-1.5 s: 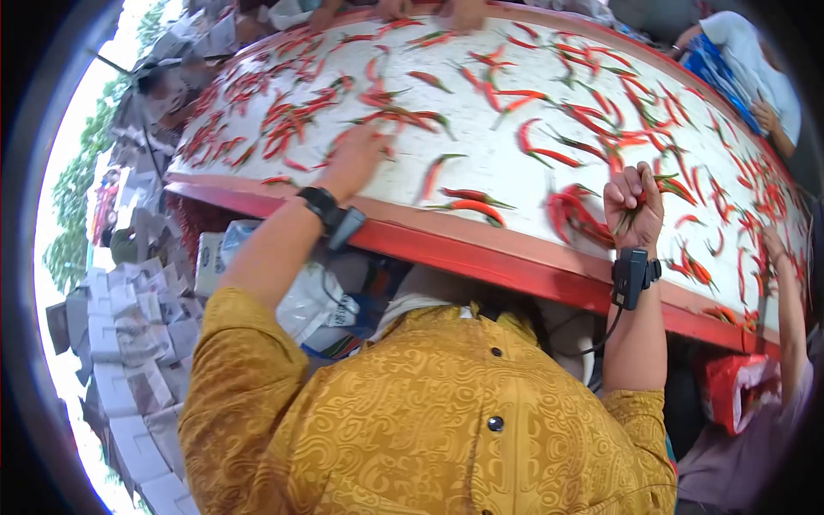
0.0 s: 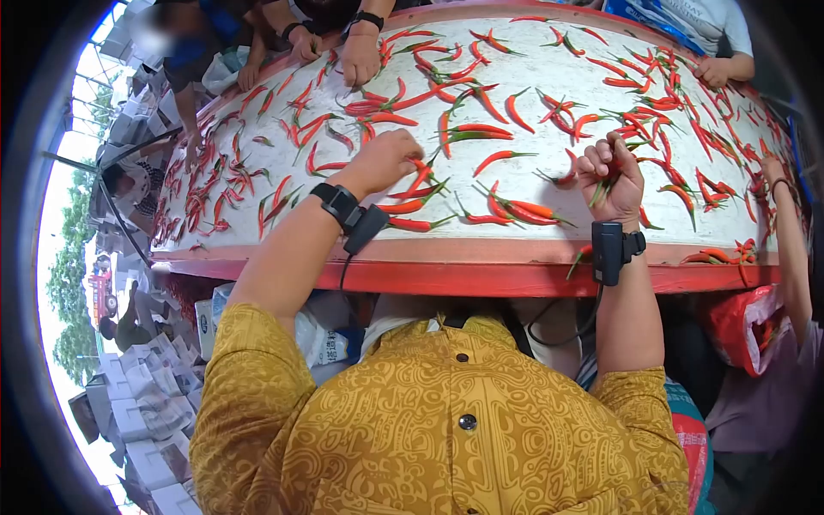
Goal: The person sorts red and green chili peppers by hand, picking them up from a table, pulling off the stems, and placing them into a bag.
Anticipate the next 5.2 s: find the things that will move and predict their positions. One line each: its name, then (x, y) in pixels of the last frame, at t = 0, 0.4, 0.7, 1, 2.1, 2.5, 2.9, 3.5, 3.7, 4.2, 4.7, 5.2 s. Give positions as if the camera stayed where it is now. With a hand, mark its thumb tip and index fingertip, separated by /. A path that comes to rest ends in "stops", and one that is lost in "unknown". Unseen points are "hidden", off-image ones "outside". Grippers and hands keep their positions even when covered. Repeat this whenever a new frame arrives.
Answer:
bunch of red and green chili peppers: (606, 178) (610, 175) (642, 180) (698, 191) (756, 206) (765, 210) (774, 213) (788, 218) (796, 221) (807, 242) (810, 246) (815, 248)
orange-red chili pepper: (420, 174) (515, 129) (633, 181) (701, 184) (758, 201) (766, 205) (776, 210) (789, 214) (796, 218) hidden hidden hidden
left hand: (413, 167)/(418, 158) (507, 137)/(498, 136) (623, 195)/(614, 190) (552, 195)/(555, 181) (686, 202)/(682, 191) (654, 123)/(648, 112) (632, 115)/(626, 101) (710, 170)/(708, 159) (742, 184)/(742, 172) (753, 204)/(751, 195) (770, 228)/(772, 216) (788, 229)/(792, 217)
right hand: (621, 143)/(613, 136) (593, 168)/(580, 156) (642, 155)/(634, 159) (712, 166)/(708, 170) (767, 189)/(764, 193) (773, 192)/(770, 198) (782, 199)/(779, 204) (794, 204)/(792, 208) (800, 204)/(798, 206) (809, 236)/(806, 236) (814, 238)/(811, 239) unknown

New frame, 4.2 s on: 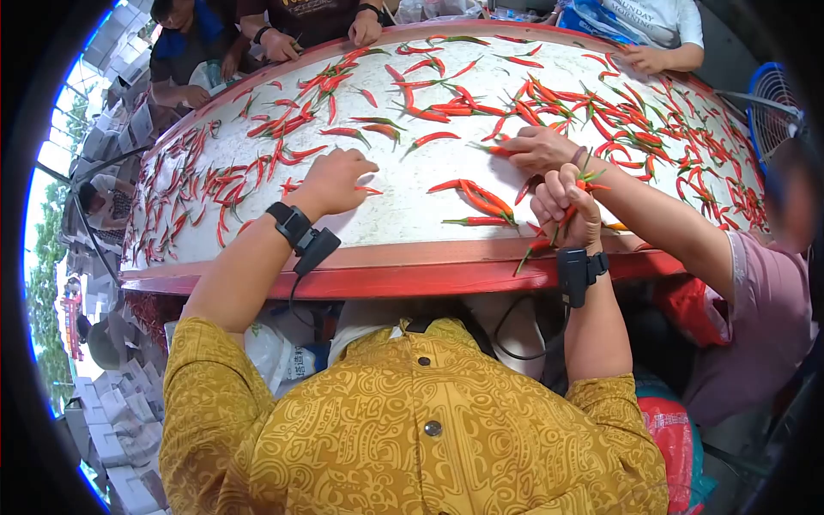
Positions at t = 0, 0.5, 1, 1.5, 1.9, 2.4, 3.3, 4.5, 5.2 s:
bunch of red and green chili peppers: (573, 203) (632, 213) (680, 216) (707, 216) (724, 215) (735, 219) (748, 211) (765, 218) (772, 220)
yellow chili pepper: (617, 227) (617, 227) (617, 227) (617, 227) (617, 227) (627, 206) (741, 210) (760, 216) (766, 219)
left hand: (365, 186)/(372, 174) (465, 206)/(474, 186) (553, 196)/(566, 172) (577, 152)/(581, 138) (554, 132)/(547, 122) (646, 216)/(642, 206) (679, 160)/(680, 150) (705, 187)/(700, 181) (753, 189)/(749, 186)
right hand: (573, 189)/(571, 193) (644, 192)/(639, 198) (690, 198)/(686, 202) (716, 199)/(712, 204) (731, 203)/(727, 207) (739, 203)/(736, 208) (749, 204)/(747, 196) (767, 210)/(764, 206) (773, 211)/(770, 208)

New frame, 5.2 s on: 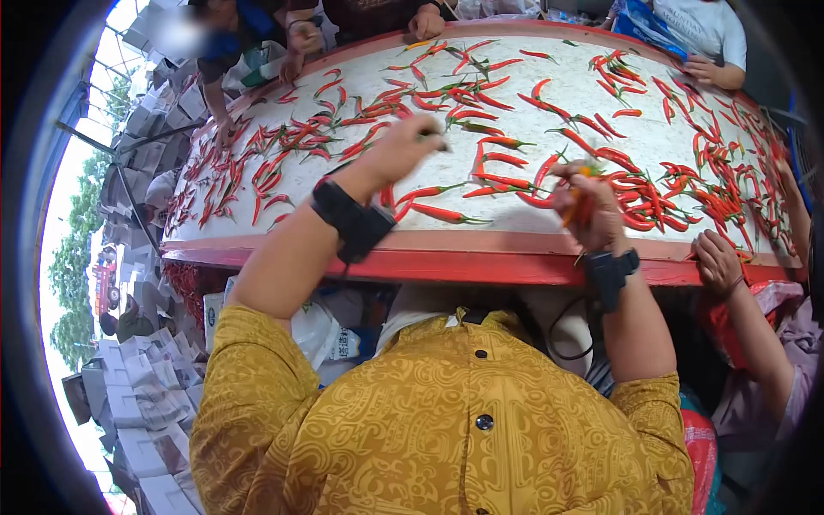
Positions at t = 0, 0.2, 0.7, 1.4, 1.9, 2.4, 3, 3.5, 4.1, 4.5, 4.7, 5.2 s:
bunch of red and green chili peppers: (582, 198) (566, 205) (682, 204) (723, 209) (735, 233) (674, 289) hidden hidden hidden hidden hidden hidden
yellow chili pepper: (577, 197) (556, 208) (679, 204) (721, 210) (733, 236) (670, 294) hidden hidden hidden hidden hidden hidden
left hand: (439, 143)/(438, 140) (558, 191)/(557, 180) (575, 191)/(582, 168) (601, 231)/(594, 223) (710, 203)/(703, 200) (656, 303)/(652, 278) (486, 409)/(468, 400) (750, 214)/(744, 206) (740, 183)/(737, 175) (727, 185)/(725, 182) (727, 183)/(723, 181) (725, 176)/(720, 173)
right hand: (578, 176)/(572, 170) (574, 176)/(547, 177) (696, 177)/(690, 179) (732, 187)/(728, 190) (734, 214)/(727, 213) (664, 282)/(655, 278) (684, 282)/(670, 298) (777, 181)/(776, 179) (790, 194)/(787, 192) (793, 198)/(790, 196) (796, 201)/(793, 198) (801, 205)/(799, 204)

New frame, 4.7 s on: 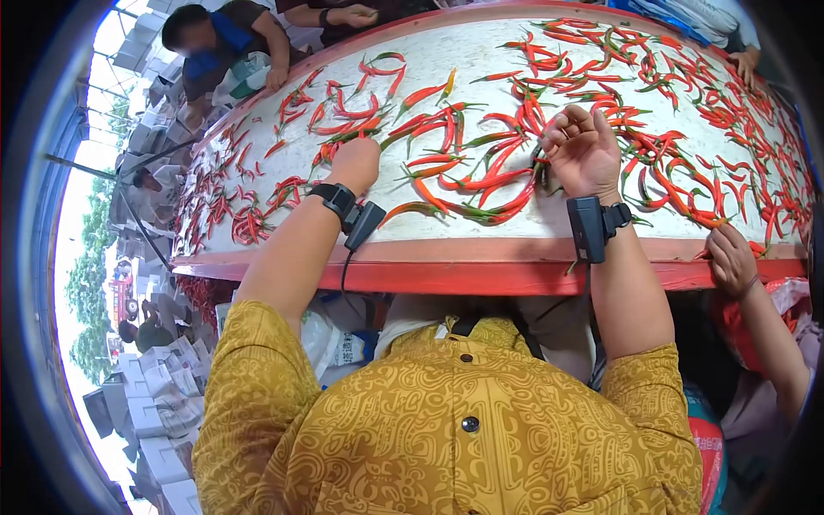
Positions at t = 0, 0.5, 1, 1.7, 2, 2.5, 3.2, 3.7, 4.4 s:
bunch of chili peppers and green stems: hidden hidden hidden (720, 155) (740, 167) (758, 171) (779, 187) (792, 183) (802, 190)
left hand: (367, 163)/(367, 162) (360, 156)/(359, 155) (575, 146)/(568, 137) (568, 132)/(568, 122) (643, 183)/(638, 168) (693, 164)/(694, 147) (716, 162)/(707, 150) (768, 181)/(767, 174) (762, 171)/(763, 164)
right hand: (600, 112)/(571, 110) (654, 120)/(633, 118) (652, 134)/(616, 147) (726, 144)/(719, 136) (744, 153)/(736, 144) (761, 162)/(755, 151) (782, 177)/(775, 168) (793, 175)/(793, 174) (806, 181)/(803, 177)

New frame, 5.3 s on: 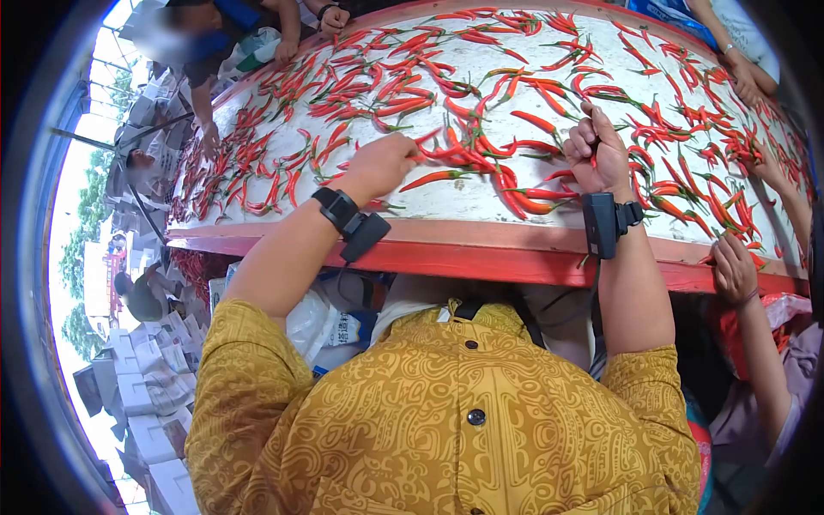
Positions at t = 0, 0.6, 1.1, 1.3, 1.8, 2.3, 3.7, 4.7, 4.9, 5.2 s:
bunch of chili peppers and green stems: (592, 142) (663, 151) (696, 160) (707, 163) (734, 183) (752, 187) (795, 210) (809, 223) (812, 227) hidden
left hand: (414, 162)/(412, 154) (514, 162)/(508, 147) (488, 82)/(487, 73) (492, 71)/(496, 63) (673, 127)/(670, 115) (601, 174)/(596, 164) (737, 203)/(732, 195) (747, 185)/(743, 179) (759, 174)/(753, 170) (807, 202)/(805, 200)
right hand: (598, 108)/(581, 104) (671, 125)/(660, 129) (700, 142)/(693, 132) (711, 142)/(703, 136) (728, 171)/(717, 158) (758, 168)/(753, 172) (798, 197)/(795, 195) unknown

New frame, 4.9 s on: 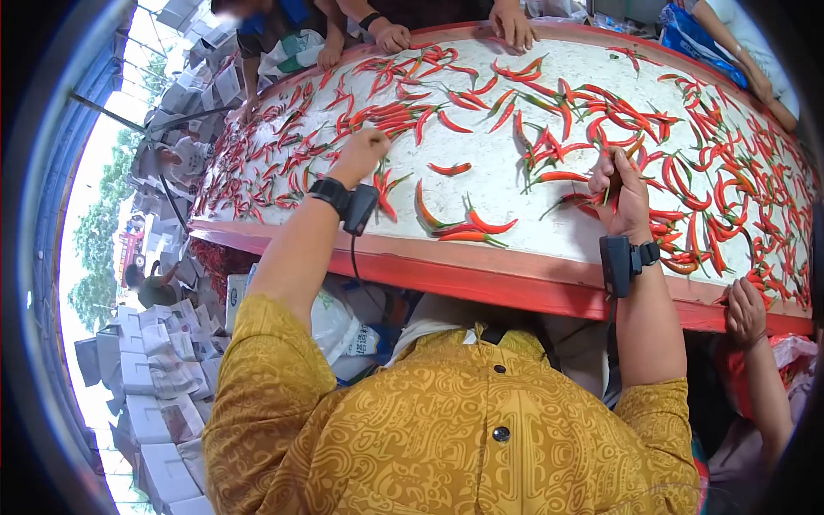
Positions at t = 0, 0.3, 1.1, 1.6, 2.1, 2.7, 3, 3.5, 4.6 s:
bunch of chili peppers and green stems: (613, 182) (620, 188) (710, 214) (741, 229) (765, 240) (784, 238) (792, 242) (806, 249) hidden
left hand: (389, 145)/(386, 145) (505, 132)/(502, 131) (582, 219)/(586, 203) (719, 226)/(732, 193) (757, 257)/(749, 250) (703, 235)/(703, 210) (678, 191)/(674, 168) (699, 169)/(680, 161) (771, 250)/(769, 243)
right hand: (620, 150)/(610, 149) (605, 183)/(596, 179) (715, 186)/(707, 189) (741, 217)/(733, 214) (763, 231)/(760, 220) (789, 225)/(786, 212) (797, 231)/(794, 218) (808, 239)/(806, 230) unknown

